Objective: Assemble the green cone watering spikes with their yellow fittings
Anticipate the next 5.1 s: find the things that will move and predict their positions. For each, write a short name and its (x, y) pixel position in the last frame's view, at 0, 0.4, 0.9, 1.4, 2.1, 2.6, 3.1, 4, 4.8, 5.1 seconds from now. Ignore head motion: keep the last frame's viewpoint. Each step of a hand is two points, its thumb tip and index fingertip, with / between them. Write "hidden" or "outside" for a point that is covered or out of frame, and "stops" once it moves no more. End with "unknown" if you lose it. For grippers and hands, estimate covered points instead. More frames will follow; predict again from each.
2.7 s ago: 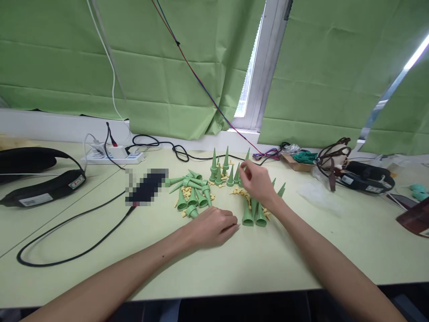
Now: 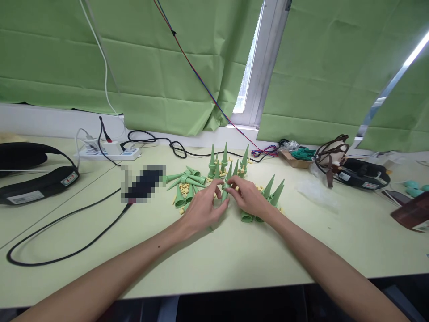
left hand: (228, 198)/(226, 187) (224, 195)/(229, 182) (225, 197)/(228, 187) (225, 195)/(215, 201) (230, 207)/(223, 198) (213, 196)/(215, 190) (211, 196)/(214, 195) (212, 201)/(217, 194) (216, 189)/(215, 189) (218, 183)/(216, 190)
right hand: (229, 189)/(227, 188) (231, 185)/(228, 186) (229, 185)/(225, 190) (235, 184)/(230, 184) (234, 183)/(227, 184) (223, 193)/(228, 193) (227, 192)/(233, 199) (228, 196)/(234, 198) (222, 200)/(231, 201) (221, 201)/(230, 203)

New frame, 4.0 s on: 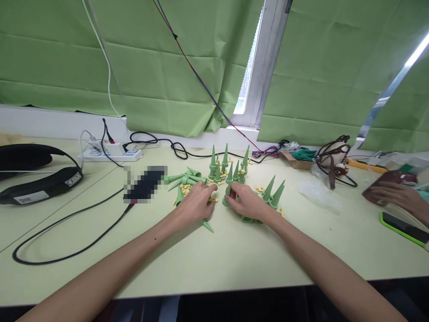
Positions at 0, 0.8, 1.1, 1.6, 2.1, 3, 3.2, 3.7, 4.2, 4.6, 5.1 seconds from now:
green cone watering spike: (227, 196) (225, 198) (224, 199) (224, 202) (224, 202) (225, 198) (225, 196) (226, 195) (223, 190) stops
small yellow fitting: hidden hidden hidden (222, 190) (224, 193) (235, 184) (234, 183) (232, 187) (232, 184) (231, 184) (229, 187)
left hand: (213, 202)/(218, 194) (216, 190)/(216, 189) (219, 183)/(216, 191) (217, 187)/(221, 186) (219, 190)/(223, 189) (227, 196)/(226, 186) (227, 198)/(226, 198) (226, 201)/(224, 205) (226, 193)/(226, 191) (226, 188)/(225, 188) (227, 186)/(223, 189)
right hand: (228, 197)/(234, 199) (222, 200)/(231, 202) (221, 202)/(231, 204) (229, 190)/(229, 194) (225, 197)/(224, 199) (239, 186)/(237, 188) (238, 187)/(237, 189) (234, 188)/(234, 186) (236, 187)/(234, 189) (235, 188)/(232, 190) (233, 189)/(230, 190)

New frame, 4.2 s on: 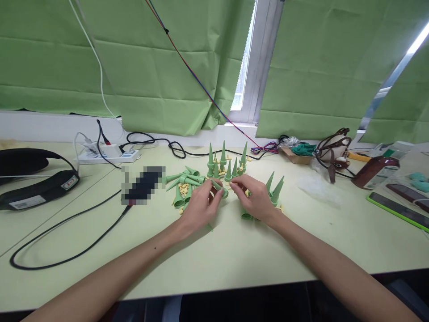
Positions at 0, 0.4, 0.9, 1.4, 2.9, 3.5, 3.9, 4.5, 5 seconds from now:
small yellow fitting: (229, 182) (228, 183) (226, 185) (226, 185) (224, 189) stops
left hand: (223, 192)/(224, 190) (223, 187)/(222, 186) (224, 184)/(220, 188) (220, 183)/(218, 184) stops
right hand: (234, 185)/(231, 187) (233, 186)/(229, 188) (231, 188)/(227, 188) (232, 187)/(227, 187) (227, 190)/(226, 194) (227, 191)/(226, 197) (229, 191)/(225, 192) (230, 191)/(229, 198) (227, 193)/(224, 190)

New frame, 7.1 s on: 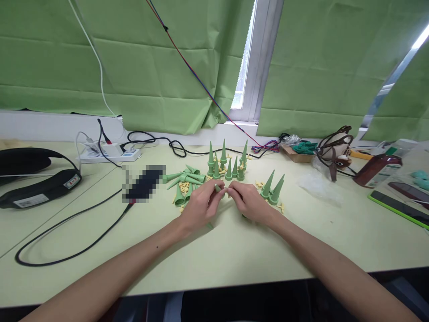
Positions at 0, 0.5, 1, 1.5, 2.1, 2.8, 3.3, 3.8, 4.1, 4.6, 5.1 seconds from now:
green cone watering spike: (218, 190) (218, 189) (216, 189) (219, 189) (224, 190) (226, 187) (225, 184) (225, 189) (225, 187) (226, 187) (226, 183)
small yellow fitting: (226, 190) (226, 188) (226, 189) (228, 190) (230, 185) stops
left hand: (223, 192)/(225, 189) (223, 192)/(225, 189) (220, 188)/(220, 188) (225, 194)/(226, 187) (221, 181)/(218, 199) (229, 192)/(226, 188) (222, 180)/(226, 199) (224, 182)/(225, 196) (227, 188)/(227, 192) (228, 194)/(226, 188) (222, 179)/(222, 205)
right hand: (229, 190)/(233, 198) (228, 186)/(236, 201) (227, 192)/(225, 194) (229, 189)/(236, 199) (234, 183)/(235, 192) (235, 182)/(241, 195) (234, 181)/(236, 191) (233, 183)/(238, 196) (233, 183)/(242, 196) (234, 183)/(244, 195) (234, 180)/(238, 191)

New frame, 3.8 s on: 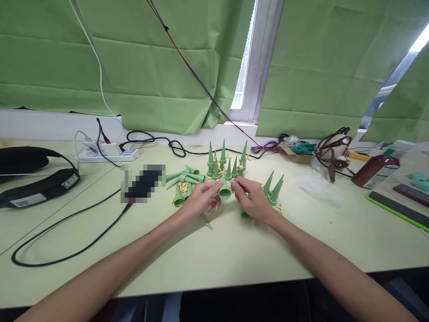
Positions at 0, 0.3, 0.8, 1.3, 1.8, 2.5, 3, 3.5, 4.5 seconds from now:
left hand: (224, 182)/(224, 197) (227, 188)/(227, 192) (228, 194)/(226, 188) (222, 179)/(222, 205) (228, 186)/(225, 196) (227, 195)/(225, 186) (225, 182)/(227, 196) (230, 191)/(224, 197) (223, 179)/(224, 202)

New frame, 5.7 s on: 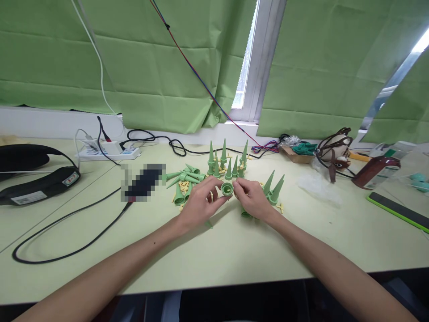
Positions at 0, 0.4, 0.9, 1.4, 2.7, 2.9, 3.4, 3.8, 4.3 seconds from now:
left hand: (228, 196)/(225, 190) (221, 197)/(223, 189) (228, 184)/(228, 194) (231, 191)/(226, 194) (230, 190)/(223, 197) (231, 193)/(223, 193) (228, 194)/(229, 190) (227, 193)/(224, 187) (227, 187)/(226, 190)

